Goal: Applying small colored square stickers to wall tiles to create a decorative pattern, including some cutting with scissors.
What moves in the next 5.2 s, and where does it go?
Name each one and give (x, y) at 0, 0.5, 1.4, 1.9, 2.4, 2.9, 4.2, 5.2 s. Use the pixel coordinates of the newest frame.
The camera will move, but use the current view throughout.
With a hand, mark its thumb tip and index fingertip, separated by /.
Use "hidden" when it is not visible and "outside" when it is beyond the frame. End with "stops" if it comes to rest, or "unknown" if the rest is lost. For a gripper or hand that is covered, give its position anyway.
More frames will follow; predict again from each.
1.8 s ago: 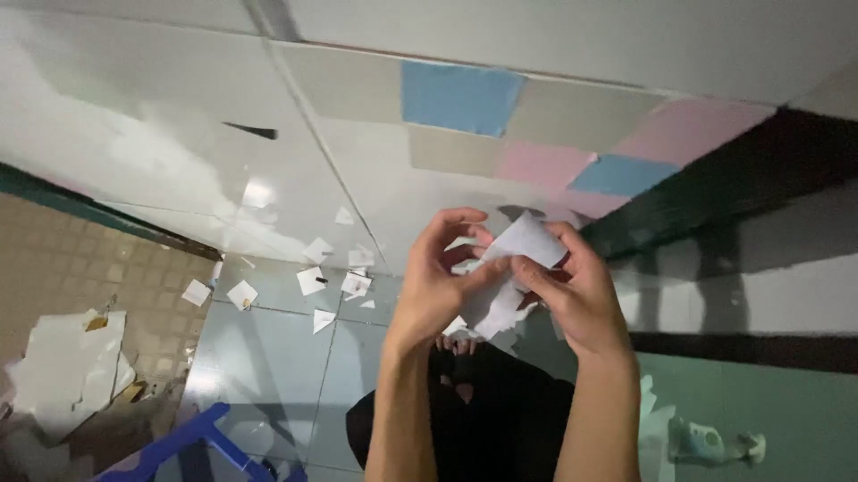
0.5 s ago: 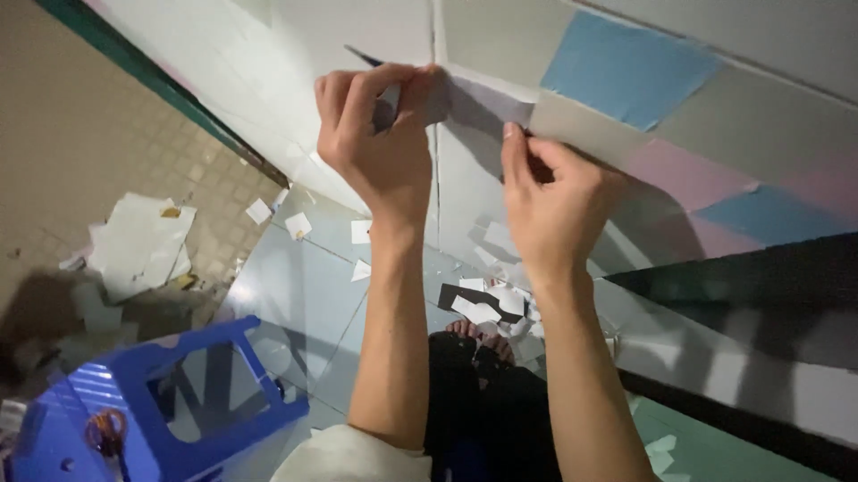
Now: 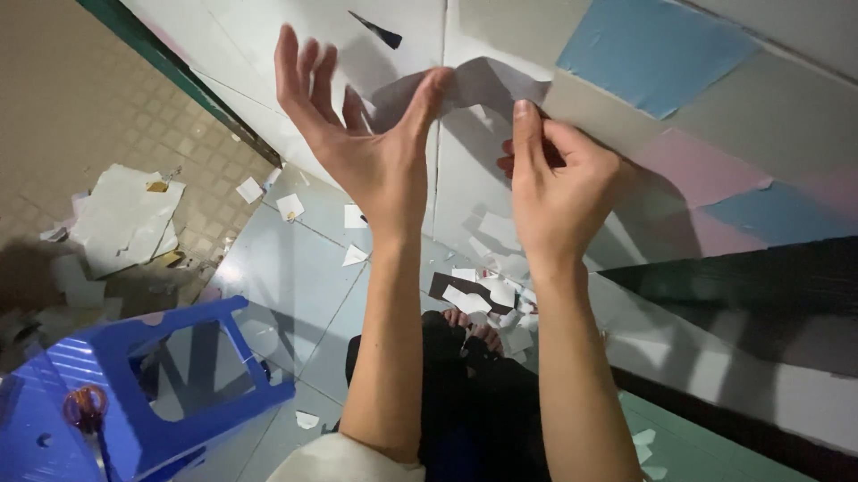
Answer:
white-backed sticker sheet: (472, 86) (440, 81) (479, 171) (584, 243) (634, 281) (631, 294) (607, 313) (592, 309)
left hand: (453, 84)/(293, 40) (435, 80)/(383, 92) (500, 194)/(439, 128) (588, 266)/(565, 188) (611, 324)/(640, 280) (618, 321)/(633, 279) (612, 311)/(600, 311) (587, 293)/(583, 305)
right hand: (522, 108)/(516, 137) (512, 119)/(507, 141) (548, 229)/(592, 202) (613, 280)/(620, 247) (648, 291)/(651, 283) (647, 293)/(662, 288) (622, 280)/(622, 273) (612, 273)/(618, 292)

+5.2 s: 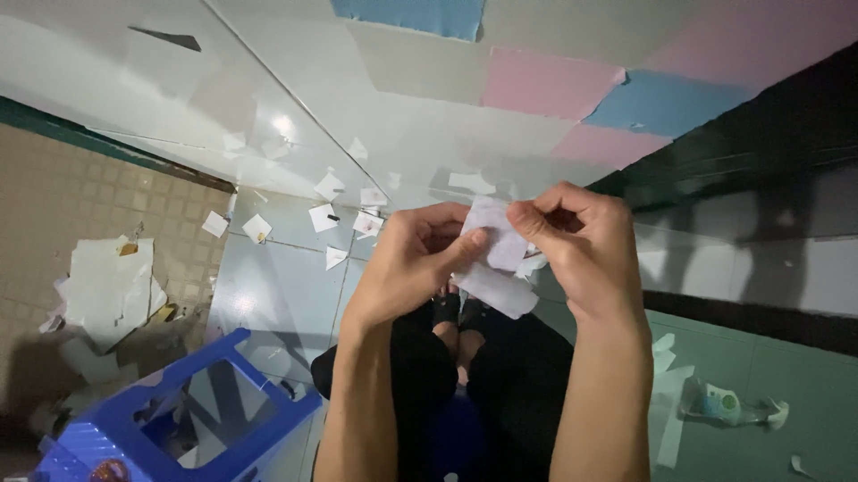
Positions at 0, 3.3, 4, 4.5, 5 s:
white-backed sticker sheet: (495, 249) (461, 221) (488, 163) (477, 231) (294, 177)
orange-handled scissors: (109, 473) hidden hidden (524, 260) (511, 220)
right hand: (504, 208)/(518, 224) (476, 197)/(471, 195) (590, 177)/(571, 154) (502, 255)/(494, 229) (527, 250)/(537, 229)

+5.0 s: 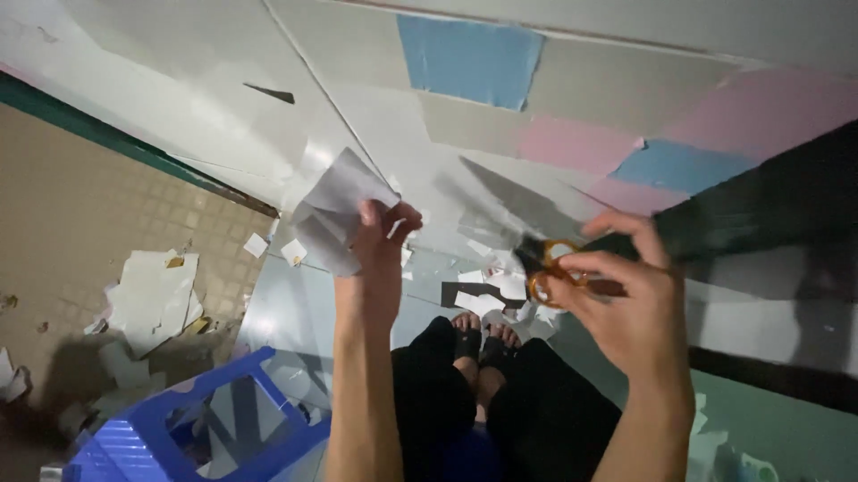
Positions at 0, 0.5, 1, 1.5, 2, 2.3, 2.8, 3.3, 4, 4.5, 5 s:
white-backed sticker sheet: (342, 210) (327, 221) (318, 221) (333, 220) (399, 222) (400, 220) (396, 219) (374, 230) (439, 272) (455, 235) (453, 237)
orange-handled scissors: (534, 257) (477, 293) (454, 313) (439, 311) (467, 281) (465, 280) (467, 284) (518, 287) hidden hidden hidden
left hand: (376, 204)/(387, 214) (354, 212)/(378, 224) (345, 214)/(374, 218) (358, 211)/(383, 223) (432, 225)/(446, 254) (413, 220)/(457, 229) (408, 216)/(451, 232) (403, 227)/(440, 227) (448, 287)/(443, 276) unknown
right hand: (549, 286)/(560, 267) (486, 340)/(481, 323) (477, 377)/(444, 351) (467, 355)/(454, 360) (462, 319)/(459, 333) (450, 318)/(464, 346) (457, 315)/(476, 350) (494, 302)/(514, 314) (474, 268)/(472, 274) (485, 248)/(482, 257) (485, 252)/(486, 269)

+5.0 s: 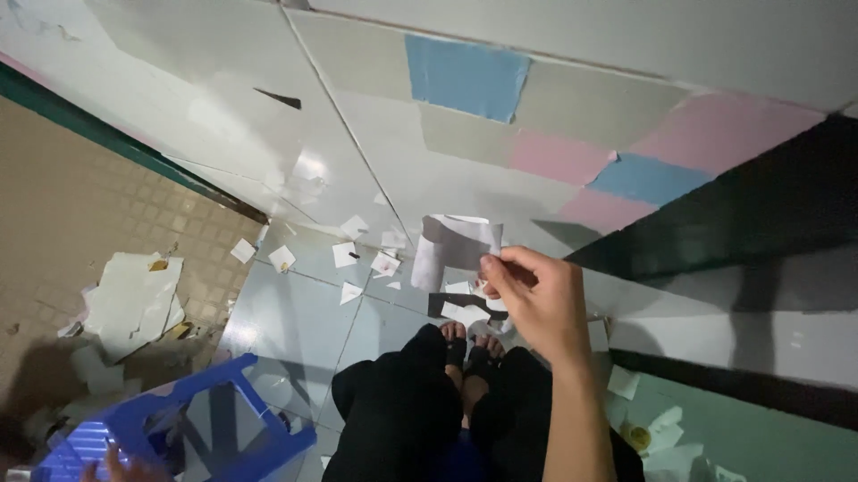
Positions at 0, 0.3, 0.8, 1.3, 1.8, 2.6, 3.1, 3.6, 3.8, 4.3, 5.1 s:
white-backed sticker sheet: (456, 248) (450, 268) (525, 243) (542, 256) (551, 238) (542, 240) (540, 243) (538, 247) (556, 243) (544, 260) (513, 249)
right hand: (486, 264)/(486, 280) (483, 272)/(483, 284) (537, 259)/(540, 267) (551, 260)/(565, 248) (556, 248)/(552, 242) (544, 249)/(541, 239) (543, 248)/(538, 239) (544, 250)/(542, 239) (580, 244)/(590, 226) (565, 245)/(578, 220) (532, 278)/(537, 251)

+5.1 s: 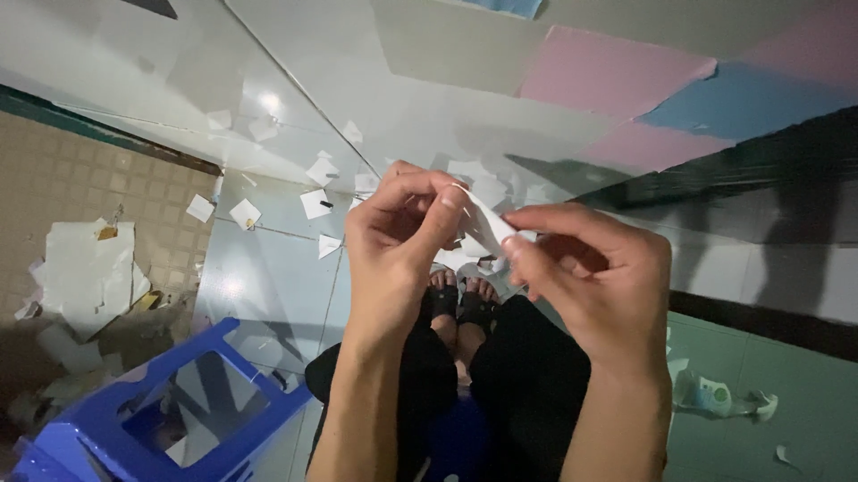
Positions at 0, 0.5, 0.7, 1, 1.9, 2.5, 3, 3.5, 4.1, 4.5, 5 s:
white-backed sticker sheet: (483, 222) (493, 243) (490, 245) (488, 249) (494, 258) (493, 262) (495, 265) stops
left hand: (458, 200)/(463, 199) (496, 234)/(491, 225) (503, 241)/(490, 219) (505, 254)/(483, 206) (508, 266)/(500, 209) (510, 270)/(500, 211) (509, 273)/(500, 216) stops
right hand: (510, 258)/(515, 221) (518, 251)/(515, 230) (544, 248)/(521, 240) (546, 257)/(532, 263) (550, 270)/(534, 267) (545, 279)/(526, 270) (548, 286)/(528, 275) stops

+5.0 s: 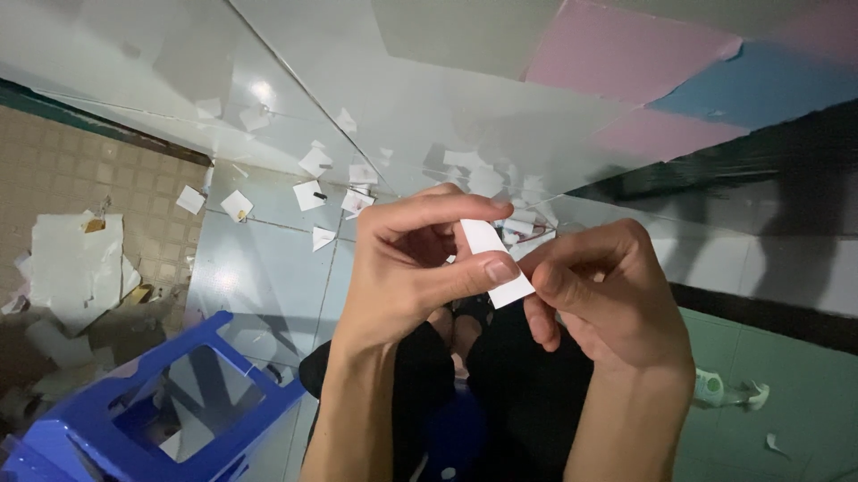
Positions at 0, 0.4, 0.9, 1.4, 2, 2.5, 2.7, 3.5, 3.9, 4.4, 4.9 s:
white-backed sticker sheet: (495, 261) (495, 268) (498, 272) (491, 264) (491, 244) (513, 193) (518, 184) (517, 192) (506, 196) (415, 166) (311, 64)
left hand: (507, 271)/(498, 211) (507, 278)/(498, 219) (510, 284)/(502, 225) (503, 272)/(495, 213) (504, 255)/(491, 176) (519, 259)/(492, 232) (508, 247)/(495, 229) (484, 221)/(474, 208) (486, 215)/(503, 186) (429, 200)/(434, 164) (300, 72)/(331, 85)
right hand: (547, 281)/(525, 273) (543, 290)/(522, 277) (543, 296)/(524, 281) (538, 283)/(522, 269) (538, 263)/(525, 259) (526, 228)/(518, 224) (523, 224)/(516, 223) (571, 208)/(549, 199) (544, 225)/(527, 214) (463, 181)/(447, 167) (349, 102)/(357, 19)

